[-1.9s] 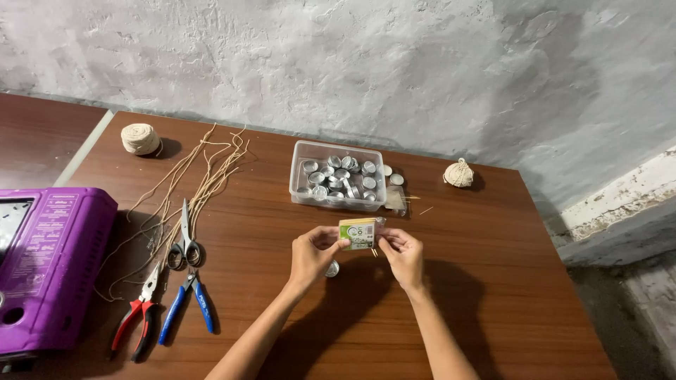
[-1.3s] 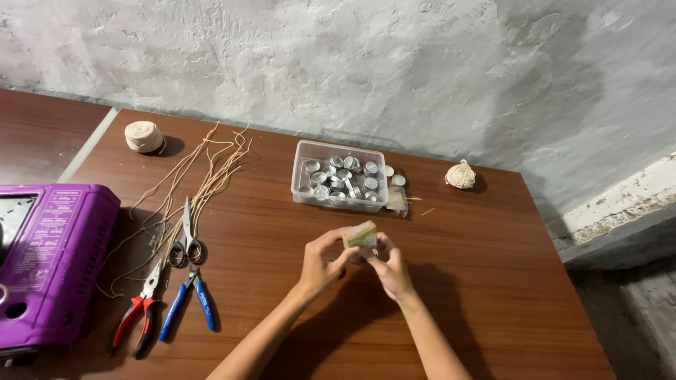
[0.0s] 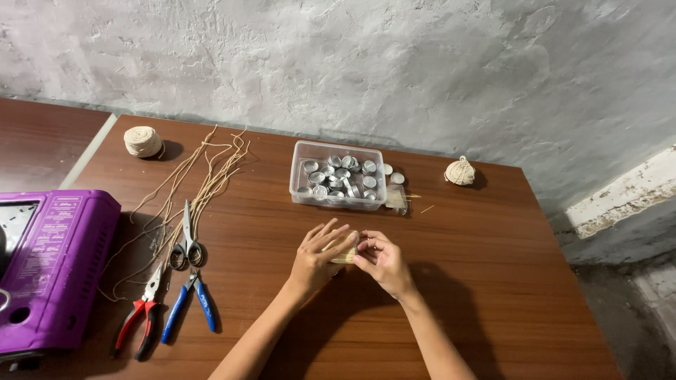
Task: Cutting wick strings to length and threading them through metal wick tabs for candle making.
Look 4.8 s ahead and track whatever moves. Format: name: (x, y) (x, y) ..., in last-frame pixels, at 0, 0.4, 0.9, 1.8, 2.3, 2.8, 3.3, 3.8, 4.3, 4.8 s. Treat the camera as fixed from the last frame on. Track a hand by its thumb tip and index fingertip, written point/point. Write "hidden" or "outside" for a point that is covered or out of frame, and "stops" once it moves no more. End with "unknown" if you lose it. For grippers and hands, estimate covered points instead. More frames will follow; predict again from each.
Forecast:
plastic packet of toothpicks: (343, 252) (342, 251) (349, 251) (352, 251) (312, 242) (267, 247) (267, 247) (267, 247) hidden hidden
black-handled scissors: (188, 239) (188, 239) (188, 239) (188, 239) (188, 239) (183, 226) (189, 244) (217, 235) (296, 227) (333, 249)
left hand: (353, 257)/(354, 239) (351, 260)/(347, 235) (360, 269)/(352, 232) (362, 263)/(354, 233) (313, 246)/(311, 221) (208, 244)/(179, 242) (193, 246)/(175, 250) (223, 254)/(219, 243) (290, 235)/(292, 224) (305, 242)/(289, 214)
right hand: (354, 258)/(359, 250) (357, 254)/(357, 251) (367, 249)/(368, 251) (366, 247)/(370, 247) (353, 253)/(352, 246) (352, 253)/(351, 254) (348, 248)/(348, 243) (285, 243)/(276, 249) (310, 247)/(301, 242) (333, 274)/(326, 243)

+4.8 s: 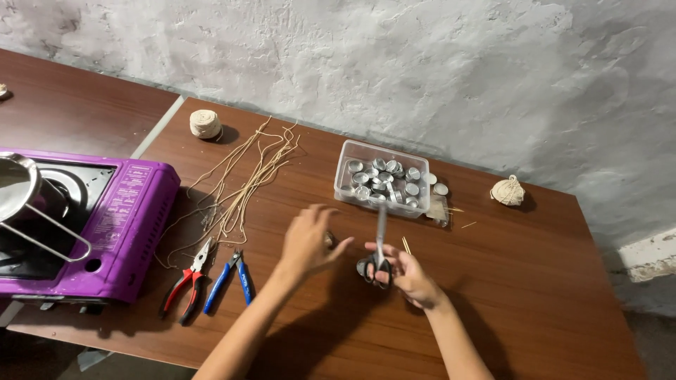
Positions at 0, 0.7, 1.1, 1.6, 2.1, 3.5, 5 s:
plastic packet of toothpicks: hidden (343, 236) (344, 236) (360, 246) (361, 247) (365, 266) (361, 264)
black-handled scissors: (378, 251) (385, 275) (392, 281) (387, 273) (386, 270) (408, 242) (401, 246)
left hand: (348, 240)/(336, 211) (347, 253)/(345, 218) (347, 252)/(344, 218) (366, 267)/(362, 230) (364, 266)/(364, 230) (374, 282)/(372, 257) (363, 283)/(368, 244)
right hand: (374, 275)/(369, 244) (398, 296)/(368, 288) (411, 303)/(375, 296) (378, 290)/(372, 287) (378, 280)/(384, 297) (377, 261)/(387, 245) (379, 271)/(381, 249)

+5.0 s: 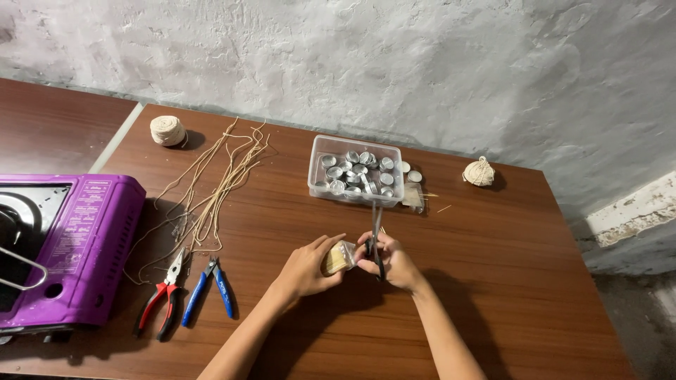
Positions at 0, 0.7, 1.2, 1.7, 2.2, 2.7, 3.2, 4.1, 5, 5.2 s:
plastic packet of toothpicks: (338, 258) (330, 240) (307, 233) (298, 228) (298, 228) (291, 230) (415, 207) (444, 205) stops
black-handled scissors: (375, 236) (417, 243) (428, 257) (349, 235) (273, 234) (253, 245) (264, 234) stops
left hand: (342, 277)/(344, 237) (330, 259)/(329, 223) (312, 249)/(310, 220) (319, 242)/(316, 235) (278, 246)/(282, 245) (249, 252)/(250, 248) (256, 238)/(256, 234) (315, 243)/(312, 237) (348, 283)/(336, 244) (347, 283)/(336, 244)
right hand: (356, 263)/(357, 241) (410, 264)/(421, 241) (432, 274)/(434, 257) (358, 259)/(359, 242) (303, 261)/(298, 255) (288, 240)/(284, 215) (408, 220)/(411, 211) (383, 245)/(391, 233) (385, 255)/(384, 255) (384, 259)/(384, 260)

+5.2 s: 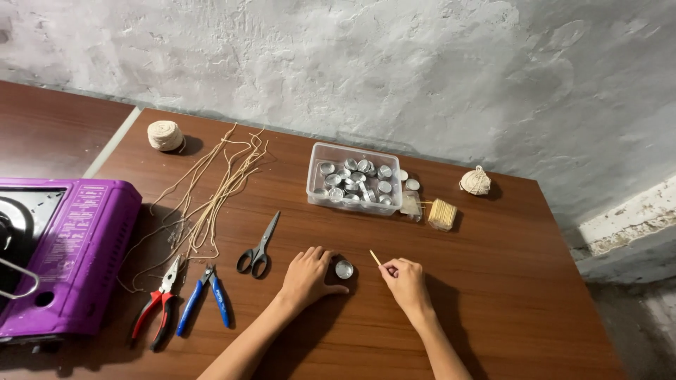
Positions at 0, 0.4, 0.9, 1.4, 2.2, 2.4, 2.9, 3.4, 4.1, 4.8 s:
black-handled scissors: (260, 249) (261, 247) (259, 254) (407, 287) (434, 314) (425, 322) stops
blue-handled cutters: (206, 294) (206, 294) (206, 294) (206, 294) (206, 294) (206, 291) (285, 301) (467, 305) (472, 310) (464, 317)
red and black pliers: (159, 300) (159, 300) (159, 300) (159, 300) (159, 300) (159, 300) (159, 300) (159, 300) (170, 312) (359, 303)
left hand: (345, 293)/(334, 254) (270, 264)/(257, 259) (270, 269)/(248, 262) (376, 316)/(364, 276) (271, 283)/(263, 274) (235, 310)/(190, 293) (300, 330)/(265, 301) (219, 305)/(185, 288) (188, 332)/(143, 338) (361, 337)/(348, 307)
right hand: (382, 269)/(382, 271) (379, 262)/(386, 268) (348, 273)/(350, 274) (407, 295)/(402, 292) (428, 309)/(436, 300) (409, 300)/(413, 292) (340, 324)/(333, 308) (486, 310)/(475, 322) (485, 309)/(486, 312) (358, 319)/(352, 322)

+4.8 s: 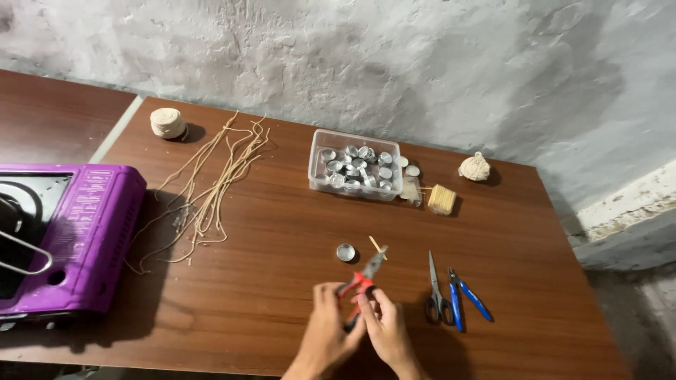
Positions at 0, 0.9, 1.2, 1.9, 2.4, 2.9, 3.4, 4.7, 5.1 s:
pair of toothpicks: (377, 247) (377, 247) (376, 248) (369, 244) (368, 244) stops
red and black pliers: (361, 282) (399, 304) stops
thin metal wire: (183, 218) (183, 218) (183, 218) (183, 218) (173, 218) (275, 192) (337, 213) (338, 214) (335, 222)
left hand: (363, 314)/(350, 285) (314, 270)/(305, 249) (319, 279)/(311, 252) (258, 264)/(256, 257) (172, 217)/(163, 227) (271, 201)/(270, 200) (334, 218)/(333, 212) (330, 218)/(331, 215) (329, 226)/(331, 224)
right hand: (360, 298)/(354, 301) (397, 264)/(402, 267) (379, 255)/(382, 255) (375, 245)/(373, 245) (382, 247)/(384, 247) (362, 237)/(361, 231) (339, 209)/(339, 203) (344, 210)/(346, 205) (339, 216)/(343, 211)

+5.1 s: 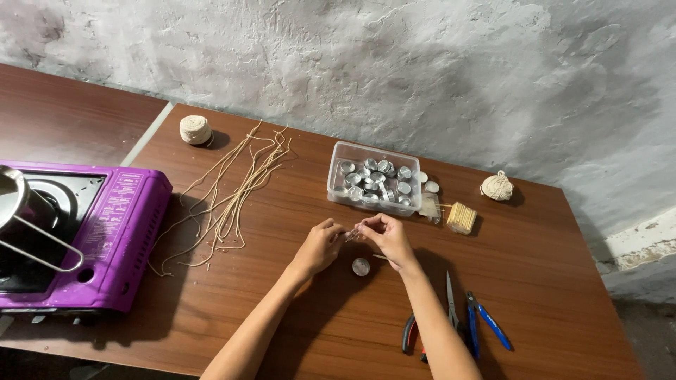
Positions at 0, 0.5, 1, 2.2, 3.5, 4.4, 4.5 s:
thin metal wire: (353, 233) (359, 228) (353, 231) (362, 219) (361, 233) (361, 225) (361, 226)
left hand: (346, 236)/(349, 235) (348, 227)/(349, 229) (349, 228)/(346, 226) (329, 212)/(332, 211) (364, 238)/(367, 229) (353, 230)/(358, 225) (352, 228)/(359, 224)
right hand: (357, 228)/(361, 222) (367, 220)/(370, 217) (355, 243)/(352, 227) (371, 223)/(368, 221) (355, 236)/(355, 233) (467, 308)/(493, 291) (475, 331)/(501, 311)

